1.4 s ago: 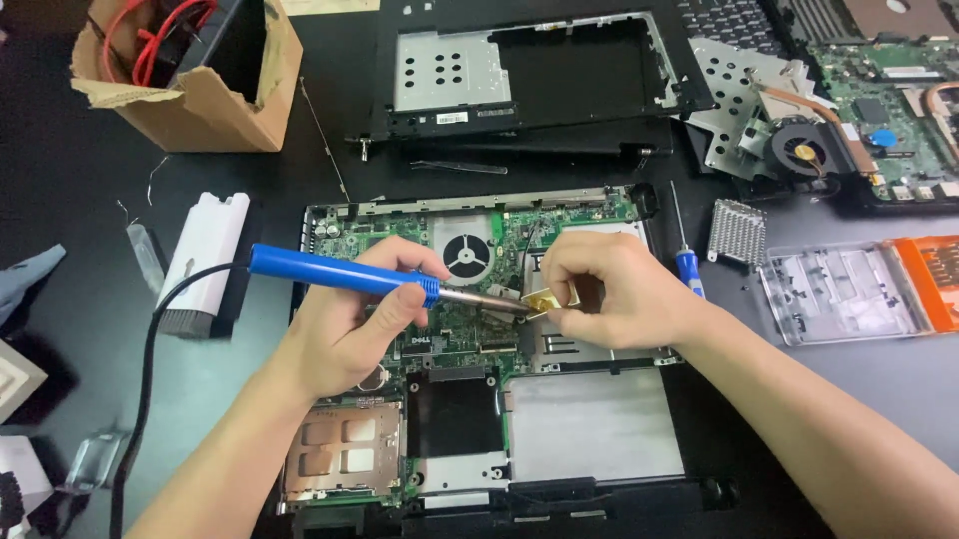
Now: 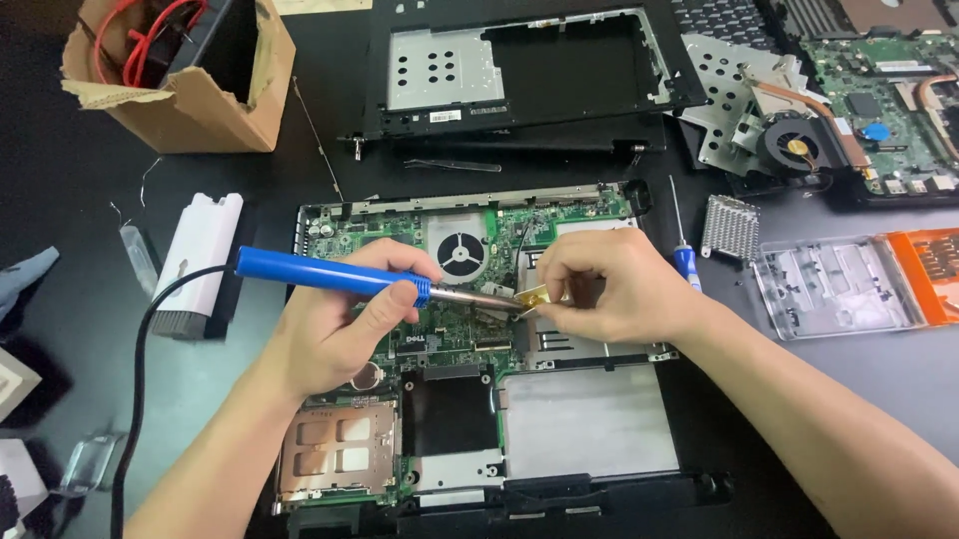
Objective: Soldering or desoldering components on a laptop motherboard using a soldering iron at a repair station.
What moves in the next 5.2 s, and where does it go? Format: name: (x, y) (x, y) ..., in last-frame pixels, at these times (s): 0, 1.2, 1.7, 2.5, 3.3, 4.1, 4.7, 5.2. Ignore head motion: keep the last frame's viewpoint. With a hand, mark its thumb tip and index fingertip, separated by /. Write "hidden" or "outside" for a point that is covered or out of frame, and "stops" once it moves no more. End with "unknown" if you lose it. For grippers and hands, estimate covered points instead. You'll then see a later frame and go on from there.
blue-handled soldering iron: (393, 284) (257, 274) (272, 299) (267, 257) (282, 293) (299, 293) (296, 295) (286, 290)
small white box of rosin flux: (541, 296) (567, 291) (545, 334) (545, 318) (538, 315) stops
left hand: (410, 286)/(438, 283) (234, 259)/(306, 250) (255, 298)/(315, 284) (240, 268)/(257, 242) (243, 287)/(251, 268) (265, 294)/(269, 276) (258, 296)/(265, 277) (248, 285)/(257, 270)
right hand: (542, 308)/(563, 305) (566, 305)/(607, 260) (549, 358)/(603, 319) (544, 329)/(596, 296) (542, 348)/(602, 299) (537, 344)/(598, 304) (539, 351)/(606, 328) (539, 352)/(606, 326)

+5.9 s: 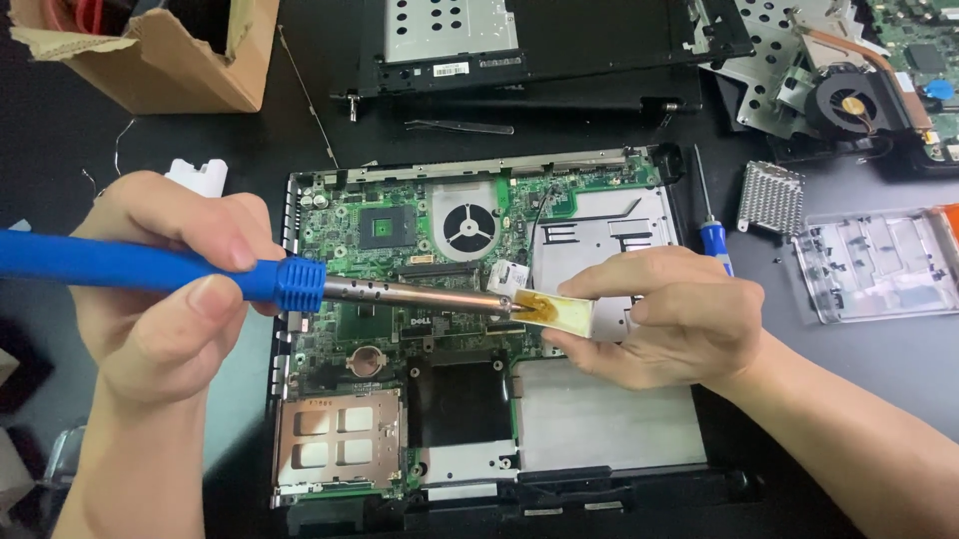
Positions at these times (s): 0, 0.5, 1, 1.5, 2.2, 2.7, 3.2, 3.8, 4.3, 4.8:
blue-handled soldering iron: (273, 281) (217, 262) (160, 259) (181, 271) (233, 275) (239, 272) (244, 273) (249, 273) (235, 270) (169, 241)
small white box of rosin flux: (551, 311) (554, 316) (552, 316) (553, 316) (548, 319) (545, 319) (544, 317) (544, 319) (543, 317) (618, 183)
left hand: (227, 278)/(239, 259) (141, 246)/(165, 230) (38, 228)/(117, 227) (66, 234)/(127, 234) (155, 236)/(184, 241) (172, 236)/(187, 237) (180, 236)/(194, 239) (184, 235)/(203, 237) (172, 232)/(190, 234) (82, 203)/(116, 209)
right hand: (558, 345)/(638, 319) (561, 344)/(640, 313) (558, 347)/(637, 312) (561, 345)/(627, 343) (550, 349)/(613, 346) (550, 347)/(610, 344) (549, 347)/(607, 343) (547, 348)/(603, 341) (550, 348)/(606, 341) (628, 201)/(682, 184)

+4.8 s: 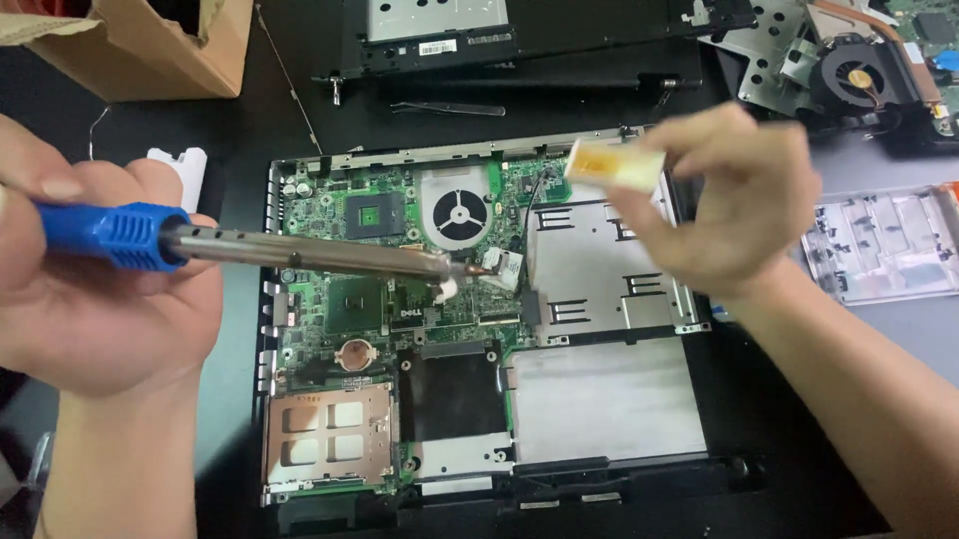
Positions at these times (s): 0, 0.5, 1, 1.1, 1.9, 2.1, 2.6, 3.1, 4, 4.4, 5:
blue-handled soldering iron: (132, 235) (167, 228) (290, 281) (305, 288) (347, 294) (351, 293) (347, 295) stops
small white box of rosin flux: (614, 165) (639, 114) (625, 129) (623, 130) (617, 137) stops
left hand: (28, 196)/(71, 203) (77, 193)/(119, 205) (241, 250)/(257, 246) (267, 260)/(277, 256) (329, 274)/(337, 271) (333, 275)/(338, 270) (336, 276)/(338, 277) (334, 274)/(338, 279) (334, 274)/(336, 275) (338, 270)/(335, 273) (337, 260)/(337, 271)
right hand: (625, 185)/(682, 165) (643, 121)/(696, 112) (624, 137)/(675, 133) (624, 138)/(672, 133) (615, 142)/(666, 138) (617, 143)/(663, 139) stops

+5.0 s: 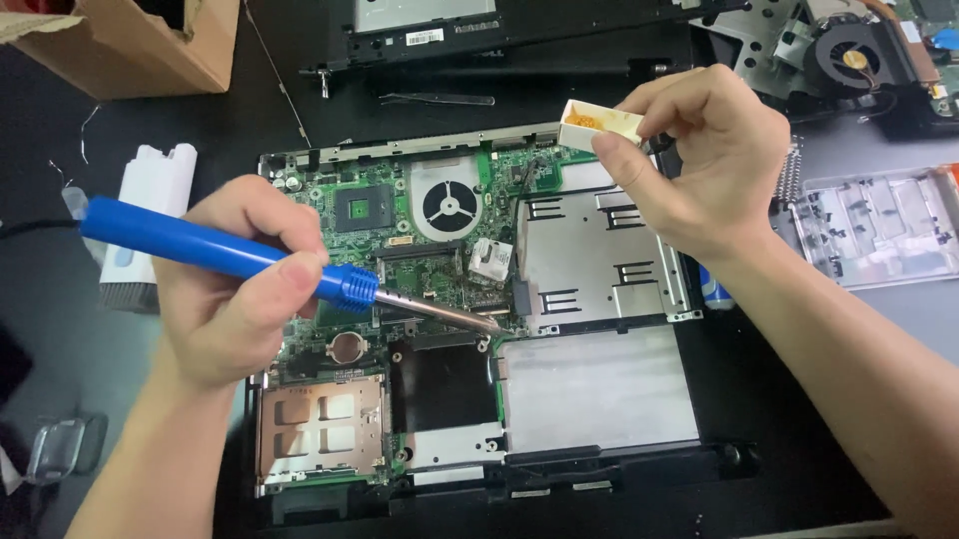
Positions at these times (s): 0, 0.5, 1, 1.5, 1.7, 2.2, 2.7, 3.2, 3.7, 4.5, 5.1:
right hand: (600, 131)/(645, 131) (598, 133)/(644, 132) (598, 136)/(643, 131) (598, 137)/(642, 133) (597, 136)/(642, 134) (599, 136)/(639, 135) (597, 146)/(640, 143) stops

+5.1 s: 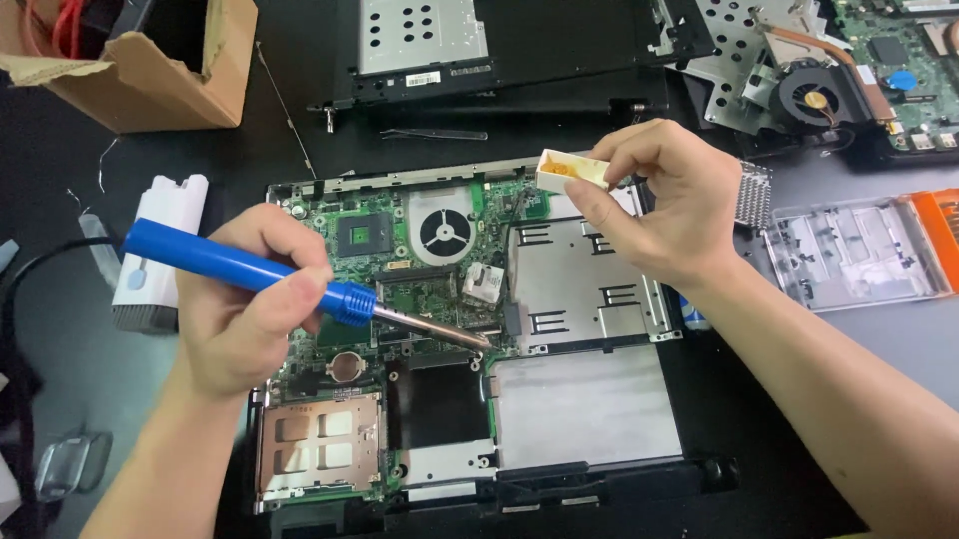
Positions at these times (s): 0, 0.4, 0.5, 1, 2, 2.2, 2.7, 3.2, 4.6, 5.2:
blue-handled soldering iron: (328, 296) (330, 296) (329, 296) (331, 296) (329, 294) (330, 295) (308, 288) (295, 246) (309, 250) (297, 248)
small white box of rosin flux: (572, 171) (573, 172) (571, 172) (572, 171) (571, 172) (571, 172) (562, 195) (537, 252) stops
left hand: (319, 269)/(323, 281) (322, 266)/(325, 281) (321, 268)/(327, 281) (320, 267)/(326, 280) (323, 268)/(325, 281) (324, 268)/(326, 282) (291, 254)/(297, 272) (257, 224)/(271, 224) (280, 233)/(293, 229) (263, 224)/(279, 226)
right hand: (575, 180)/(612, 177) (574, 180)/(611, 180) (573, 181)/(611, 182) (573, 181)/(611, 180) (571, 183)/(607, 182) (569, 185)/(606, 183) (560, 211)/(594, 205) (530, 268)/(571, 257) stops

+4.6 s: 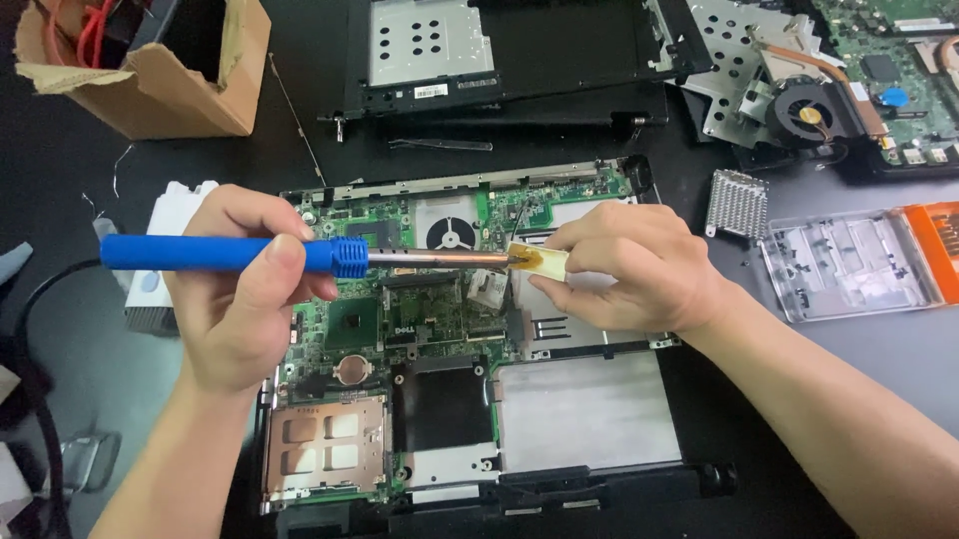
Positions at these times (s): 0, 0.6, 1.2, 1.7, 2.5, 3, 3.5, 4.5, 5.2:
left hand: (295, 239)/(307, 236) (279, 231)/(293, 233) (288, 232)/(300, 232) (291, 234)/(304, 235) (289, 234)/(304, 234) (285, 232)/(300, 232) (292, 235)/(302, 236) (274, 226)/(291, 228) (291, 232)/(301, 233)

